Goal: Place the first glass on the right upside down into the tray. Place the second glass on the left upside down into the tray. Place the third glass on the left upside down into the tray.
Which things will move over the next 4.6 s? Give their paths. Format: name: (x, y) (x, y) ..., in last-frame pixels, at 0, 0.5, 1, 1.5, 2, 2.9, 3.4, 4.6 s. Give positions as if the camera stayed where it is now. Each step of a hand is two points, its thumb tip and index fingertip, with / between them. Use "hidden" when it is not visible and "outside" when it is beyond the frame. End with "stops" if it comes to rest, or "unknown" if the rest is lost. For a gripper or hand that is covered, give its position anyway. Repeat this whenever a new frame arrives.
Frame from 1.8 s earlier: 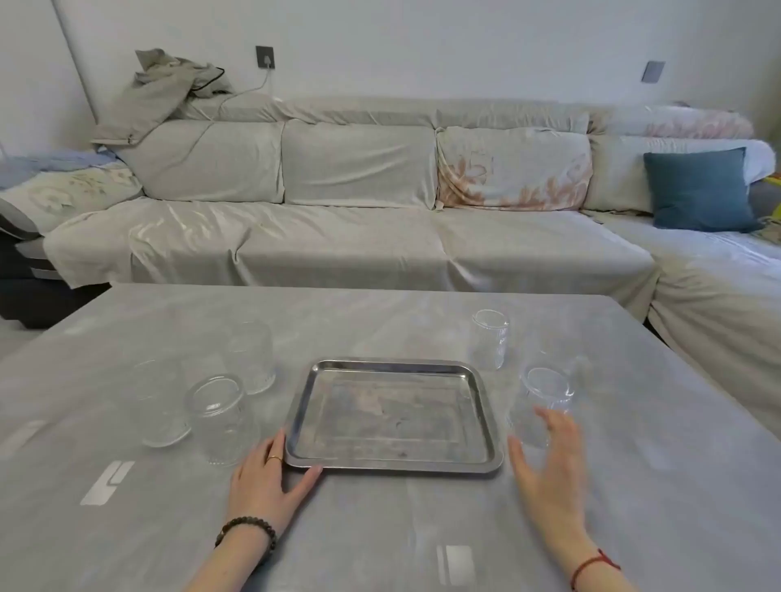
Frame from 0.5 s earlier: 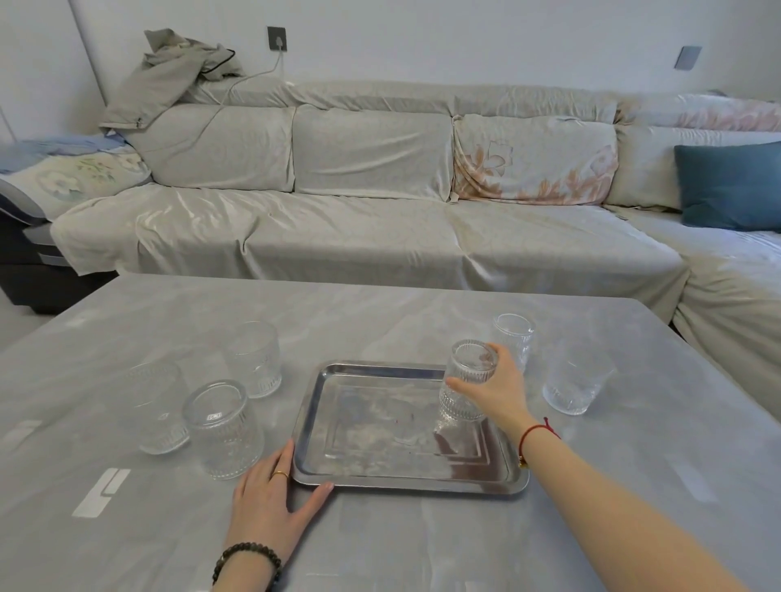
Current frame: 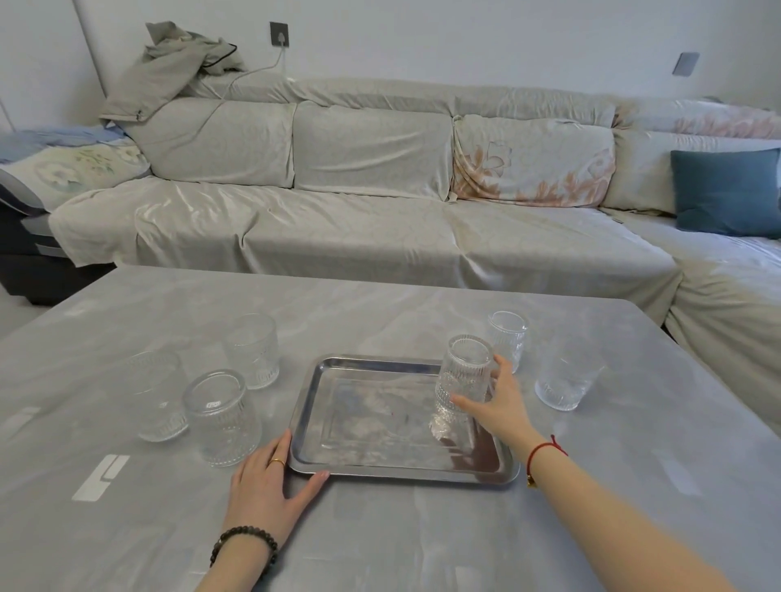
clear ribbed glass: (222, 417) (222, 417) (222, 417) (219, 409) (313, 359) (416, 369) stops
clear ribbed glass: (254, 352) (254, 352) (254, 352) (254, 352) (254, 352) (254, 352) (254, 352) (355, 358)
left hand: (327, 463)/(287, 420) (325, 463)/(287, 419) (303, 453)/(283, 426) (247, 437)/(204, 389) (336, 385)/(299, 334) (419, 385)/(388, 344) (311, 361)/(261, 328) (321, 359)/(320, 346)
right hand: (448, 398)/(490, 352) (449, 388)/(486, 356) (347, 411)/(366, 353) (196, 437)/(226, 380) (290, 381)/(324, 336) (415, 421)/(435, 384) (398, 428)/(393, 404) (321, 371)/(357, 347)

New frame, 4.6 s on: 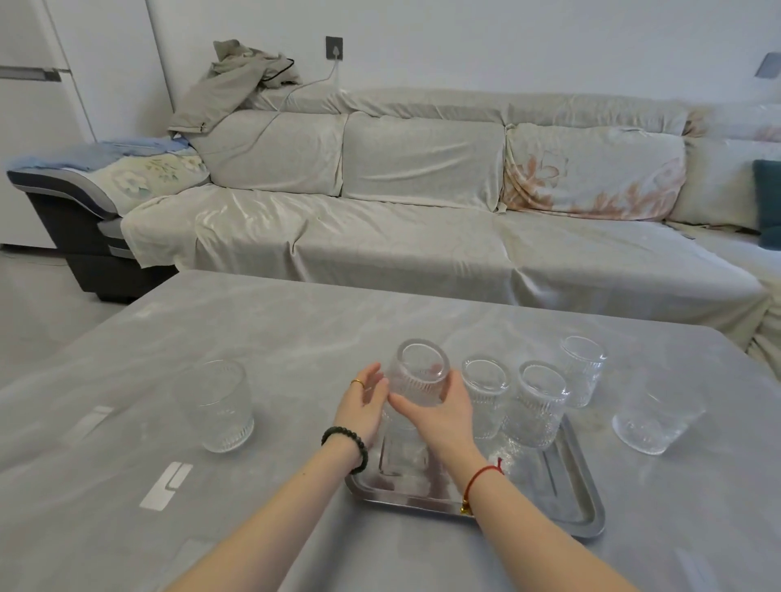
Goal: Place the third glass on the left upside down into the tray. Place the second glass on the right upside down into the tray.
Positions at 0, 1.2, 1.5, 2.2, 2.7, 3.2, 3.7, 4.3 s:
clear ribbed glass: (578, 370) (578, 370) (578, 370) (578, 370) (578, 370) (581, 362) (611, 320) (601, 428)
left hand: (383, 379)/(380, 364) (406, 423)/(392, 389) (387, 449)/(359, 405) (403, 510)/(353, 411) (403, 509)/(352, 410) (405, 508)/(354, 405) (404, 509)/(353, 408) (406, 509)/(354, 412)
right hand: (385, 394)/(422, 369) (453, 440)/(466, 409) (464, 429)/(504, 401) (532, 418)/(582, 395) (568, 392)/(599, 374) (552, 363)/(604, 348) (579, 322)/(625, 307) (567, 442)/(620, 399)

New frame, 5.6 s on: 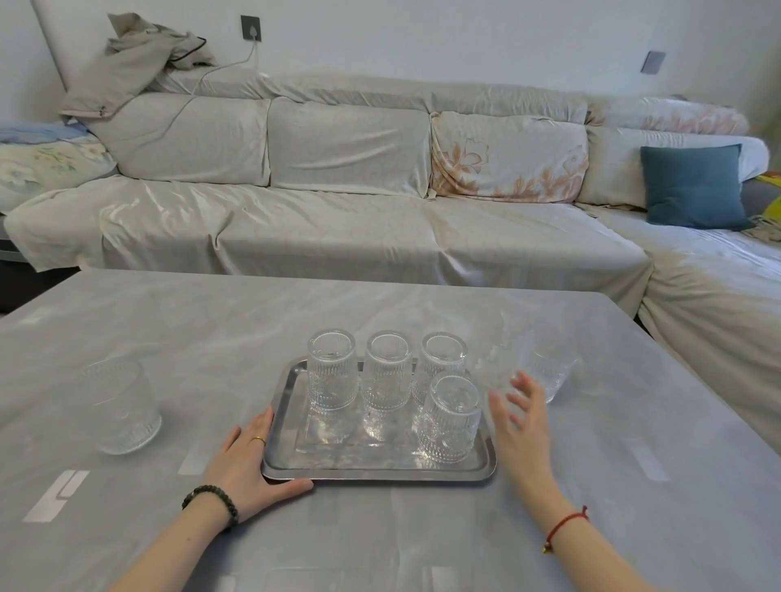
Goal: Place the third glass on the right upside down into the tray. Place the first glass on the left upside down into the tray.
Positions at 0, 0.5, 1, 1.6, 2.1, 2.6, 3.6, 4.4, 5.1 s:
clear ribbed glass: (544, 367) (544, 367) (554, 346) (387, 400) (387, 417) stops
clear ribbed glass: (118, 406) (118, 406) (118, 406) (118, 406) (118, 406) (118, 406) (312, 394) (327, 413) (323, 415)
left hand: (313, 481)/(269, 398) (313, 483)/(270, 398) (315, 482)/(271, 399) (303, 495)/(259, 415) (304, 492)/(258, 416) (167, 408)/(63, 378) (267, 383)/(301, 404) (301, 411)/(300, 392) (289, 450)/(272, 409)
right hand: (481, 392)/(512, 371) (514, 373)/(571, 360) (522, 358)/(549, 339) (376, 419)/(395, 353) (371, 427)/(377, 361) (289, 473)/(269, 446) (268, 418)/(315, 387) (306, 430)/(354, 391) (376, 451)/(413, 408)

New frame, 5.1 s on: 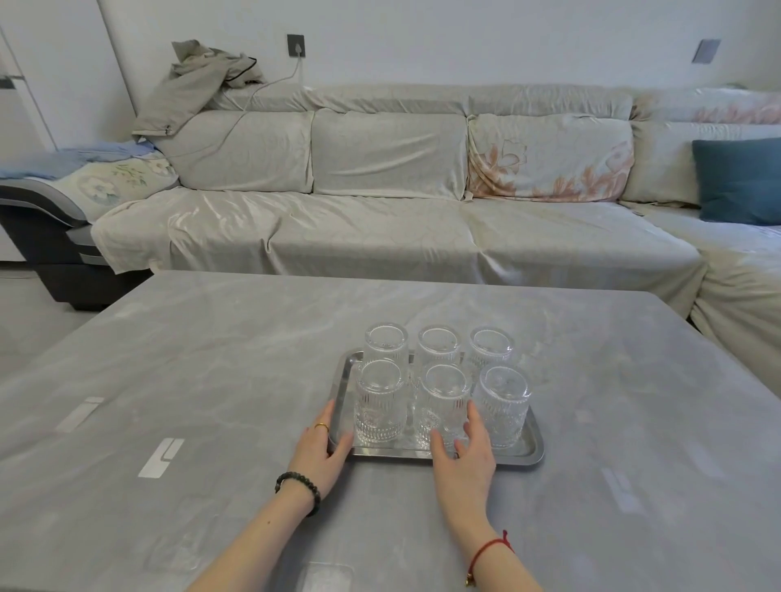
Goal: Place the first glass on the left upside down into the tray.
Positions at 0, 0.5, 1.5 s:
right hand: (431, 433)/(464, 396) (472, 421)/(508, 395) (531, 442)/(551, 414)

